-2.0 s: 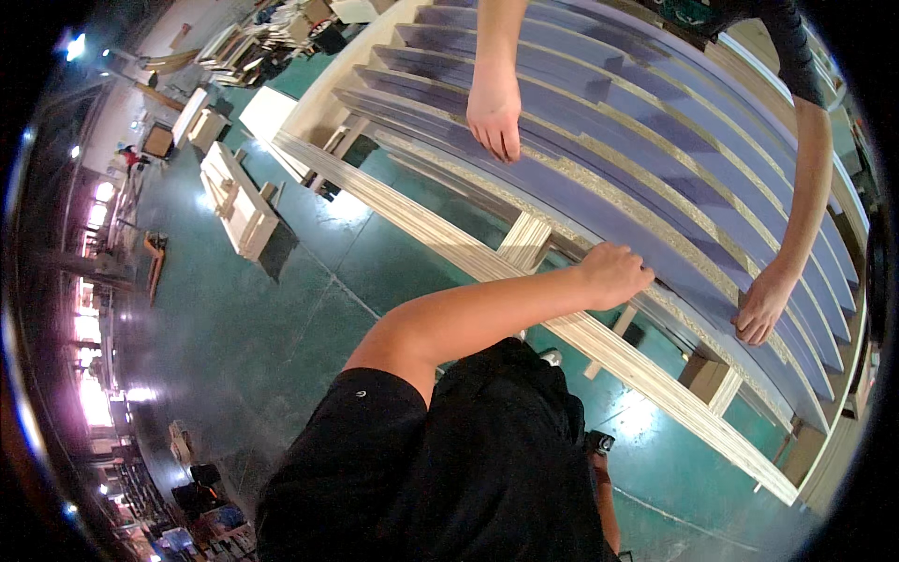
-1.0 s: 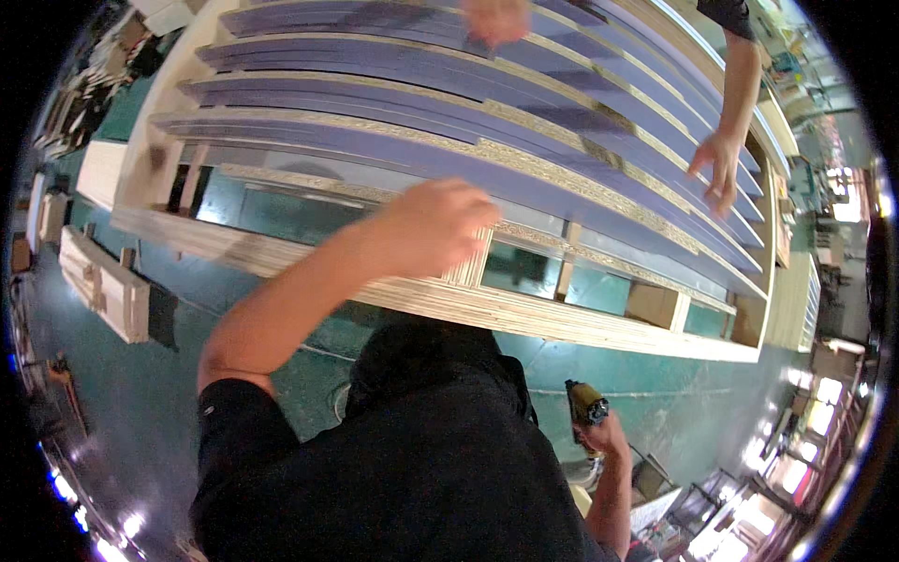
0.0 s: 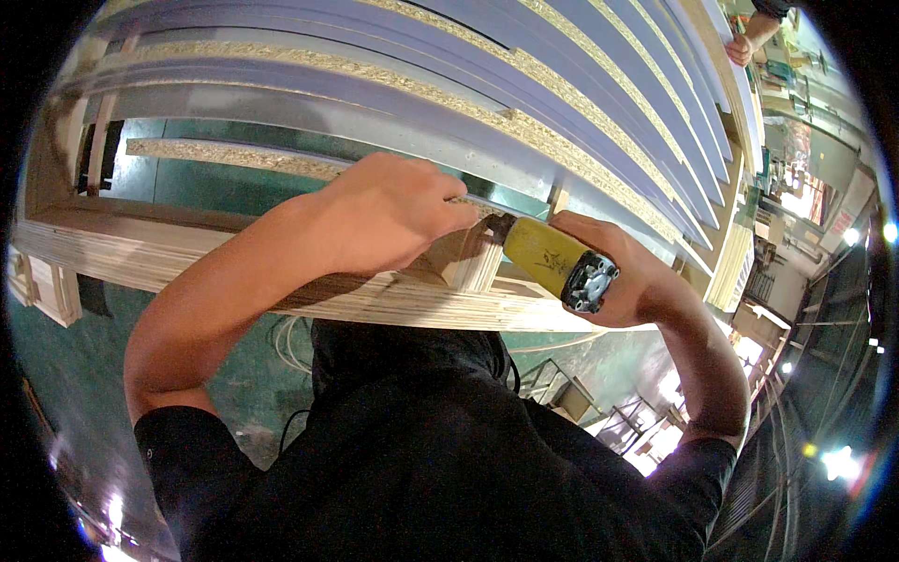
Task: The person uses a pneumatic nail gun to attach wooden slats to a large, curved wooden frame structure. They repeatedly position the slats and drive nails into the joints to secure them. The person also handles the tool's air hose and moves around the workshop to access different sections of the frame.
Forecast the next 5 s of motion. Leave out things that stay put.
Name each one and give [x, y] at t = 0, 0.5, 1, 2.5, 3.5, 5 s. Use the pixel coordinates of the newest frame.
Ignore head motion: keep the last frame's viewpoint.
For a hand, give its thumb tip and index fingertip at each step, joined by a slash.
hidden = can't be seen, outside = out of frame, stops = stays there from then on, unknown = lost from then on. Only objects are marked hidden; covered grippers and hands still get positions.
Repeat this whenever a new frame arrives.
yellow pneumatic nail gun: [553, 261] [549, 262] [550, 263] [661, 330] [669, 300] [673, 300]
short purple particleboard slat: [471, 201] [475, 200] [482, 202] [589, 247] [597, 250] [597, 250]
left hand: [417, 239]/[462, 212] [420, 229]/[459, 214] [420, 224]/[458, 214] [452, 209]/[449, 190] [633, 275]/[631, 268] [623, 270]/[626, 263]
right hand: [567, 301]/[549, 245] [564, 307]/[538, 246] [563, 308]/[540, 246] [662, 353]/[660, 319] [676, 315]/[668, 290] [679, 318]/[670, 292]

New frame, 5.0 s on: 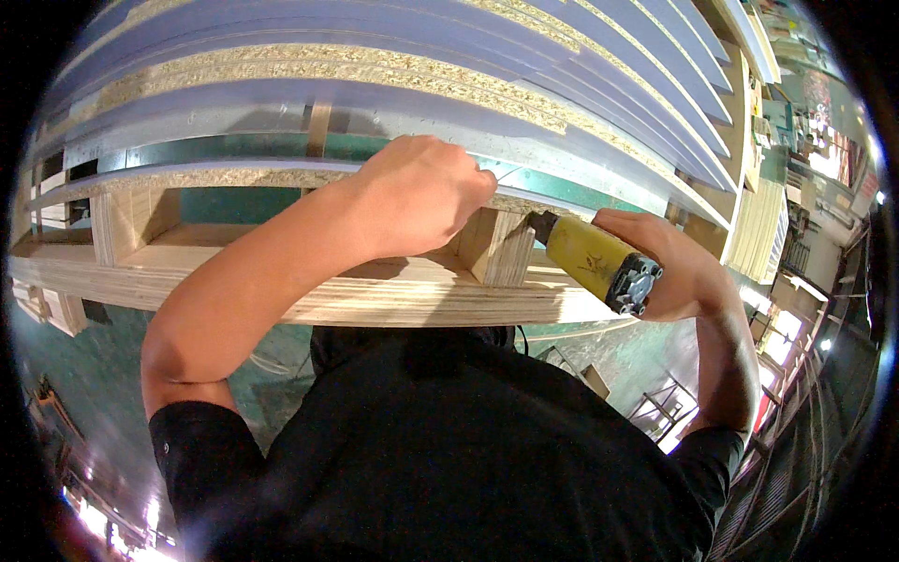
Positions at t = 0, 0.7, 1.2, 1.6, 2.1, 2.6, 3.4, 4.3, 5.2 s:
yellow pneumatic nail gun: [597, 263] [627, 338] [444, 402] [532, 396] [642, 392] [465, 332] outside [338, 561] [420, 493]
translucent air hose: [274, 365] [274, 365] [274, 365] [314, 388] [242, 398] [253, 561] outside outside [504, 537]
short purple particleboard slat: [302, 176] [489, 227] [615, 273] stops
left hand: [454, 209]/[457, 193] [500, 415]/[535, 360] [412, 438]/[432, 421] [502, 398]/[503, 392] [630, 391]/[624, 383] [463, 339]/[457, 331] [432, 507]/[413, 501] outside [613, 536]/[598, 524]
right hand: [619, 303]/[589, 244] [580, 384]/[629, 340] [404, 474]/[460, 479] [306, 437]/[305, 437] [231, 504]/[225, 500] outside outside [420, 532]/[423, 526] [282, 471]/[274, 471]

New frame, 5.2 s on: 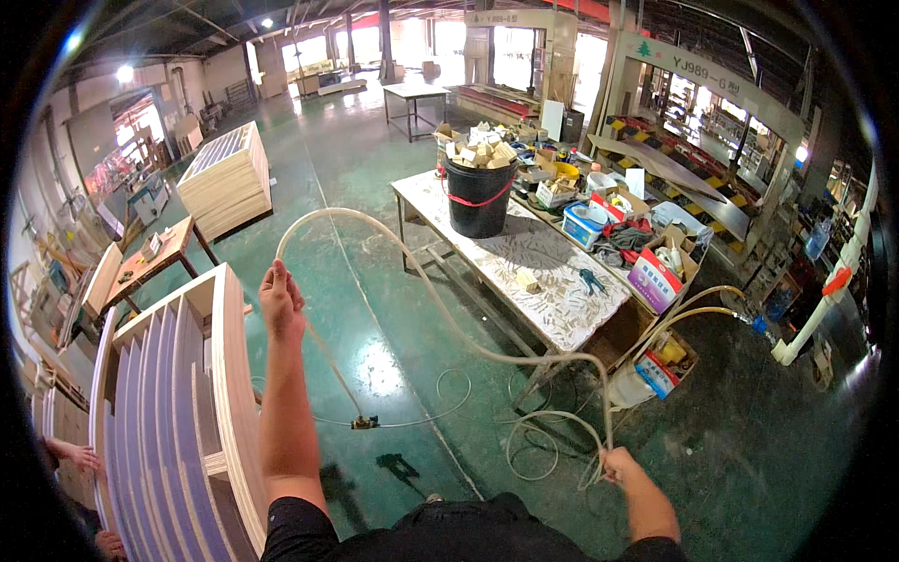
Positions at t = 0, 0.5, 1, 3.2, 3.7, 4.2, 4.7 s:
yellow pneumatic nail gun: [364, 423] [388, 422] [434, 431] hidden [482, 452] [533, 448] [521, 481]
translucent air hose: [421, 274] [461, 304] [482, 348] [479, 313] [140, 171] [470, 274] [546, 260]
left hand: [275, 260]/[284, 278] [294, 261]/[296, 273] [300, 199]/[299, 207] [348, 207]/[352, 207] [450, 241]/[447, 270] [332, 251]/[325, 279] [431, 297]/[404, 313]
right hand: [598, 454]/[601, 462] [684, 330]/[680, 322] [647, 333]/[641, 317] [763, 153]/[745, 154] [599, 61]/[591, 58] [611, 228]/[609, 236] [655, 377]/[658, 378]

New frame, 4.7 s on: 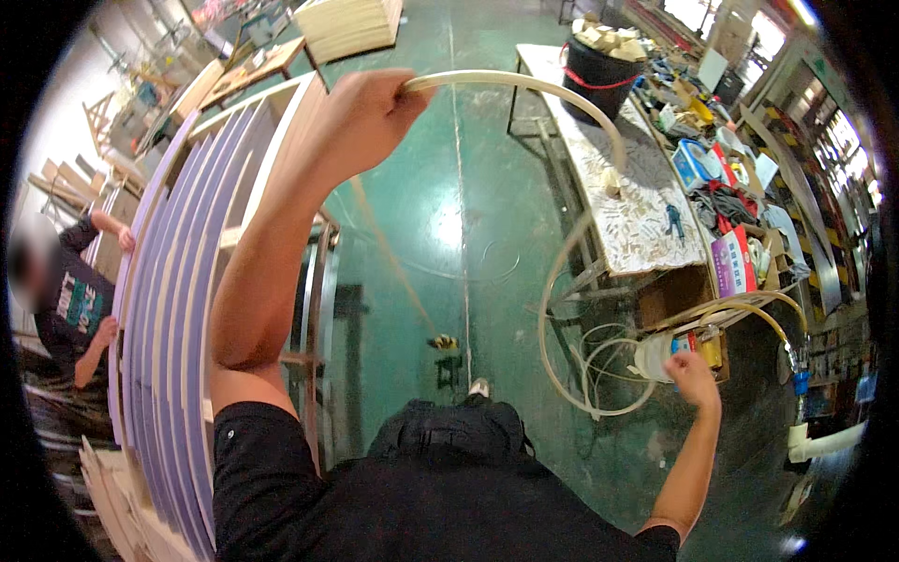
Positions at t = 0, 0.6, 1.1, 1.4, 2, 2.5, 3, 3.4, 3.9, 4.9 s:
yellow pneumatic nail gun: [444, 343] [327, 352] [363, 380] [375, 390] [460, 414] [423, 432] [431, 556] outside outside outside
translucent air hose: [597, 119] [414, 118] [494, 479] [537, 463] [519, 452] [554, 455] outside outside outside hidden
left hand: [430, 91]/[401, 103] [327, 271]/[323, 283] [385, 351]/[385, 357] [394, 392]/[397, 400] [484, 453]/[486, 449] [492, 521]/[476, 504] outside outside outside outside

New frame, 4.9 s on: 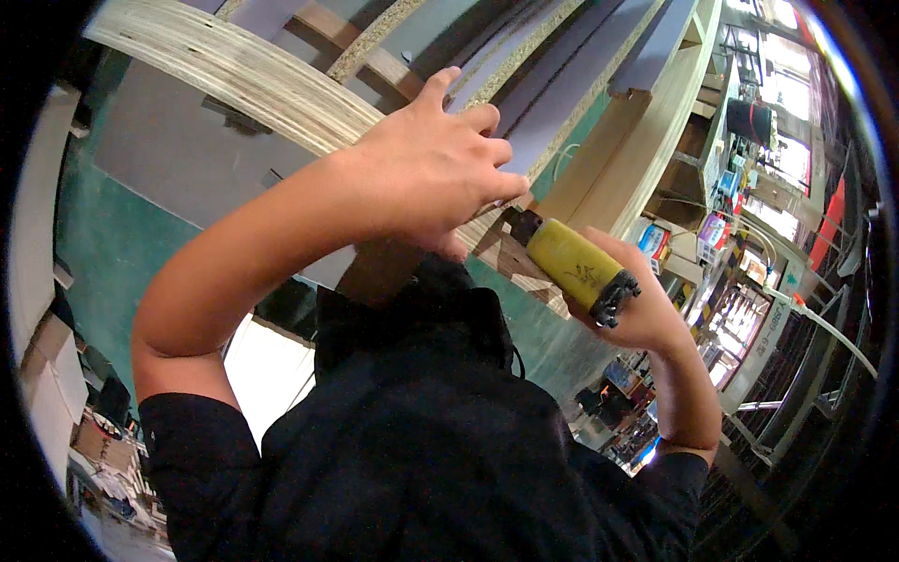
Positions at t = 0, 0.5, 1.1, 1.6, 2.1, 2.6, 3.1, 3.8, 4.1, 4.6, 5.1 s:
yellow pneumatic nail gun: [576, 266] [575, 265] [577, 266] [608, 257] [542, 193] [536, 196] [538, 196] [549, 214] [535, 216] [460, 142] [419, 124]
left hand: [449, 238]/[516, 182] [449, 233]/[513, 182] [451, 233]/[517, 180] [447, 221]/[522, 165] [373, 187]/[457, 112] [375, 196]/[451, 123] [378, 191]/[452, 118] [377, 190]/[455, 115] [351, 167]/[445, 74] [287, 144]/[384, 47] [296, 142]/[380, 51]
right hand: [567, 298]/[567, 264] [564, 303]/[562, 254] [564, 304]/[563, 248] [588, 300]/[588, 255] [525, 249]/[524, 198] [518, 254]/[512, 191] [517, 252]/[523, 198] [532, 266]/[524, 207] [527, 278]/[511, 218] [456, 205]/[450, 151] [417, 180]/[414, 125]

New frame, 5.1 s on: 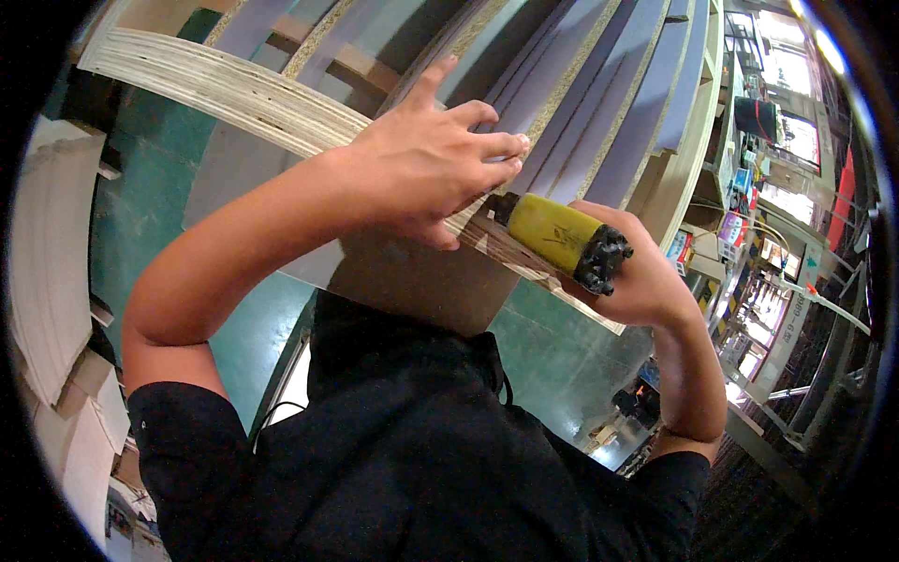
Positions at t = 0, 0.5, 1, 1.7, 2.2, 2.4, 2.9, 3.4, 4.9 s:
yellow pneumatic nail gun: [562, 239] [568, 237] [572, 234] [498, 161] [501, 160] [507, 170] [514, 184] [507, 230] [354, 90]
left hand: [443, 230]/[510, 161] [444, 227]/[511, 160] [436, 227]/[514, 153] [342, 190]/[428, 105] [347, 185]/[432, 104] [348, 184]/[435, 107] [356, 171]/[422, 103] [345, 197]/[345, 191] [246, 139]/[338, 46]
right hand: [564, 277]/[558, 239] [570, 276]/[565, 237] [573, 277]/[569, 234] [488, 218]/[481, 173] [493, 217]/[493, 180] [497, 221]/[494, 182] [513, 234]/[505, 194] [505, 281]/[503, 234] [351, 138]/[359, 94]

